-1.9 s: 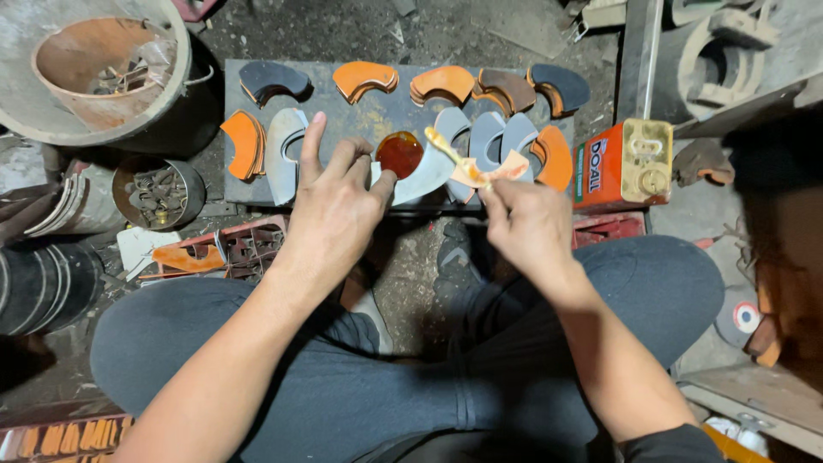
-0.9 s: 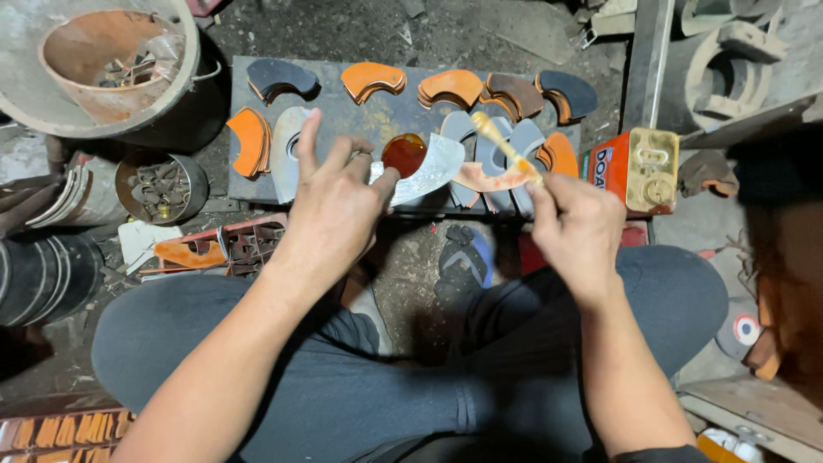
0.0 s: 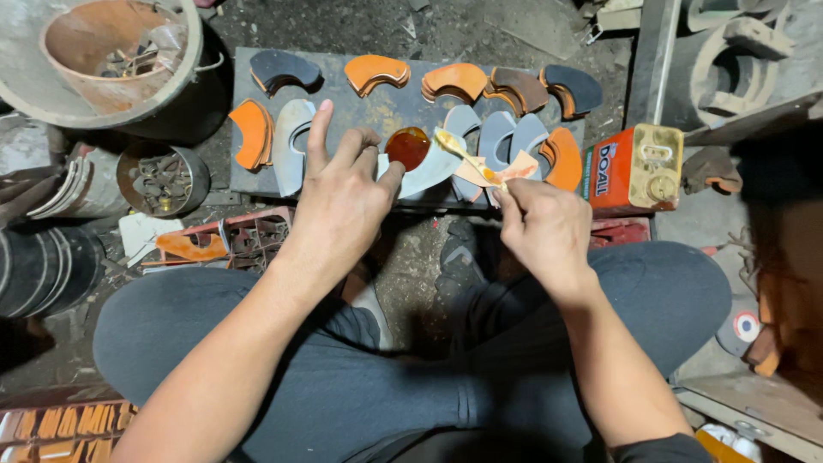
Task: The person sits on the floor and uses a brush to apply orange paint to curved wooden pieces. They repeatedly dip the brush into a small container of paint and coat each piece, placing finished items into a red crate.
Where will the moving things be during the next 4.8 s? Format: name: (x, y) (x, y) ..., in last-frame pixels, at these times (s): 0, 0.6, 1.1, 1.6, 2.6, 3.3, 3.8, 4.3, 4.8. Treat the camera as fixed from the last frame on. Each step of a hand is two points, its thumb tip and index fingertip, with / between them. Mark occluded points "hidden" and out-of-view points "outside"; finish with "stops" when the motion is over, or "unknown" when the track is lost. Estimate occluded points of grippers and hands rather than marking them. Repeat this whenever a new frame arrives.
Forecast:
pale gray curved flat piece: (420, 177) (414, 171) (429, 167) (360, 202) (302, 196) (330, 199) (329, 199) (343, 201) (376, 213)
yellow stained brush: (477, 166) (480, 173) (536, 133) (451, 153) (462, 129) (433, 152) (432, 141) (437, 147) (450, 200)
left hand: (376, 185)/(389, 165) (373, 182)/(385, 164) (407, 208)/(405, 169) (343, 218)/(376, 197) (285, 224)/(320, 192) (310, 223)/(349, 194) (311, 222)/(348, 194) (323, 224)/(362, 197) (350, 226)/(396, 212)
right hand: (498, 196)/(512, 210) (505, 194)/(513, 198) (547, 169)/(554, 181) (475, 171)/(478, 171) (485, 170)/(492, 163) (443, 166)/(449, 156) (448, 161)/(454, 152) (452, 167)/(456, 159) (482, 223)/(485, 210)

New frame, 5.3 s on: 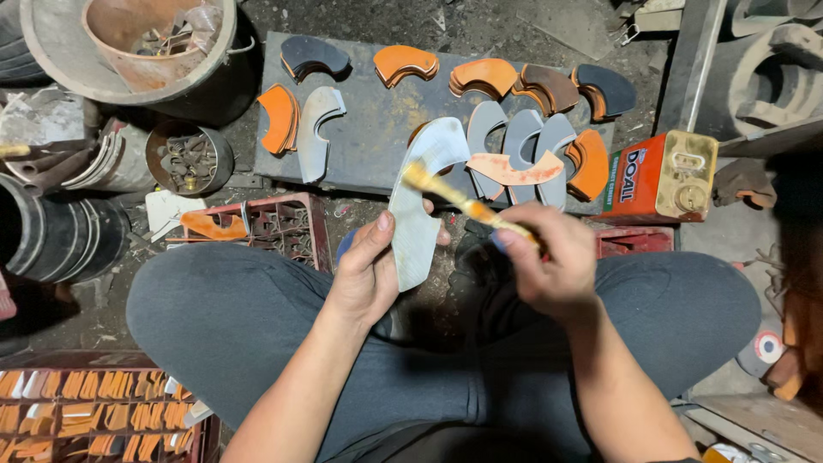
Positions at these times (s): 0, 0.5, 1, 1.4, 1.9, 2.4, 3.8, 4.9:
pale gray curved flat piece: (409, 203) (398, 202) (393, 198) (392, 196) (388, 196) (391, 198) (407, 208) (402, 203)
yellow stained brush: (473, 208) (484, 189) (498, 180) (501, 179) (478, 187) (502, 175) (477, 192) (476, 196)
left hand: (382, 213)/(428, 206) (374, 218)/(420, 208) (371, 216)/(417, 202) (369, 214)/(416, 201) (366, 215)/(413, 201) (369, 216)/(416, 202) (386, 227)/(432, 222) (375, 222)/(423, 214)
right hand: (504, 229)/(506, 219) (510, 211)/(515, 202) (516, 209)/(521, 202) (518, 207)/(524, 203) (503, 213)/(508, 207) (520, 202)/(524, 198) (505, 213)/(509, 206) (506, 221)/(510, 217)

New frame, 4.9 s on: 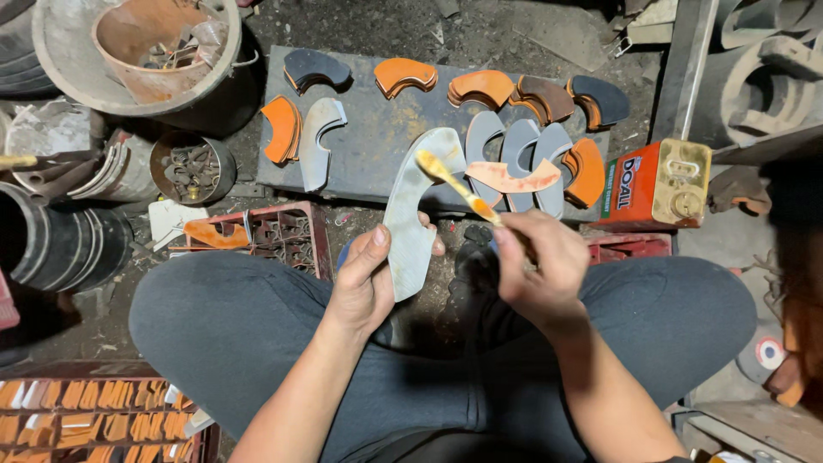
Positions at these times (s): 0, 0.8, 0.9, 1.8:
pale gray curved flat piece: (404, 210) (398, 210) (397, 211) (311, 236)
yellow stained brush: (476, 202) (495, 202) (490, 195) (547, 158)
left hand: (378, 228)/(424, 221) (373, 227)/(422, 219) (373, 228)/(421, 220) (286, 356)/(344, 271)
right hand: (505, 227)/(510, 222) (520, 229)/(528, 222) (515, 221)/(521, 217) (563, 189)/(572, 182)

